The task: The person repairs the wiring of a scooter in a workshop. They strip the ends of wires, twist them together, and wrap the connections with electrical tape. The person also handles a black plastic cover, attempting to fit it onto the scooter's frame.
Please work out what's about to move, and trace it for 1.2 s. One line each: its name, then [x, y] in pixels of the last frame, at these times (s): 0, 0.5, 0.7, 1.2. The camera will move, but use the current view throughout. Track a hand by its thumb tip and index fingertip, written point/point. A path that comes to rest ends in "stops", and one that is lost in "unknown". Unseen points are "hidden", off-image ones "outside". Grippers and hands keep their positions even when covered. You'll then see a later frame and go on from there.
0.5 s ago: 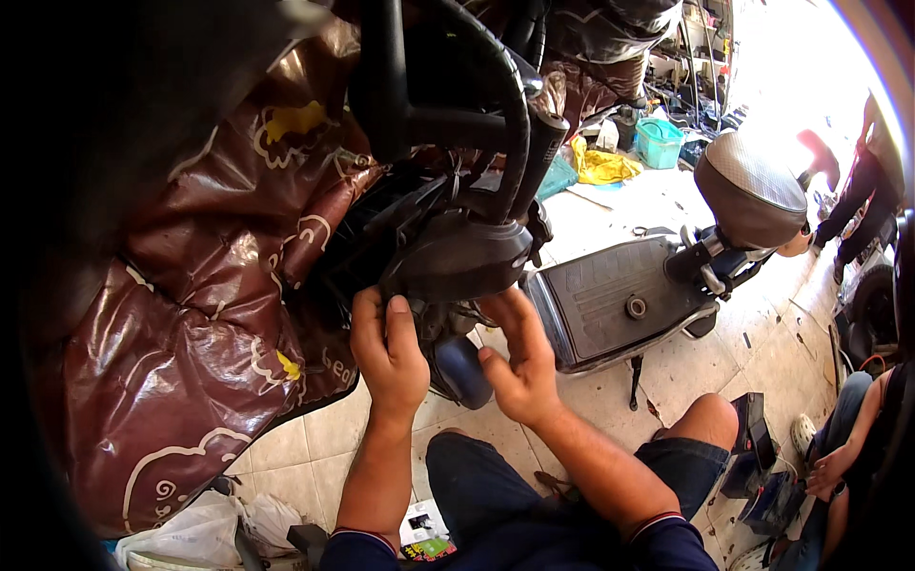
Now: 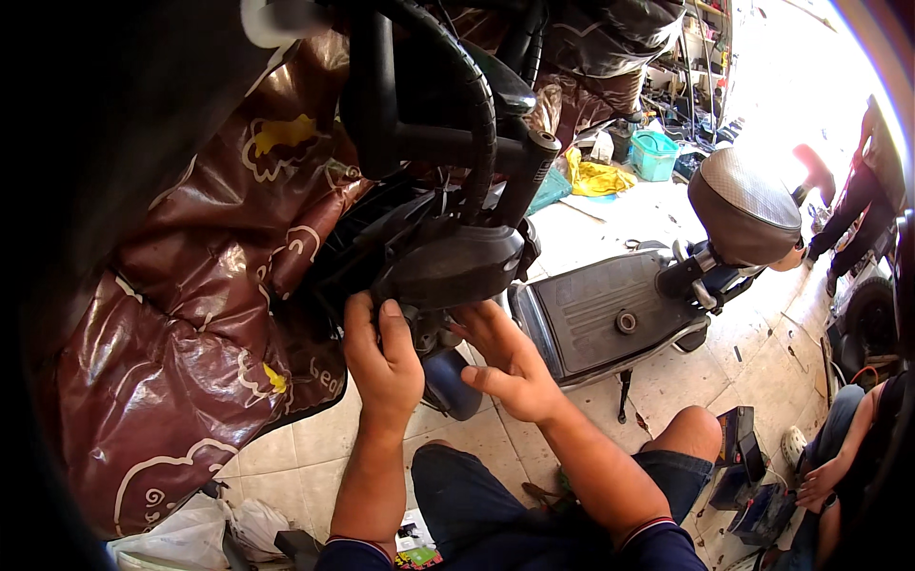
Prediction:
left hand: [388, 303]/[393, 296] [396, 300]/[399, 297] [401, 311]/[395, 290] [429, 350]/[392, 323]
right hand: [466, 371]/[468, 292] [467, 291]/[541, 192] [465, 291]/[524, 196] [466, 292]/[516, 200]

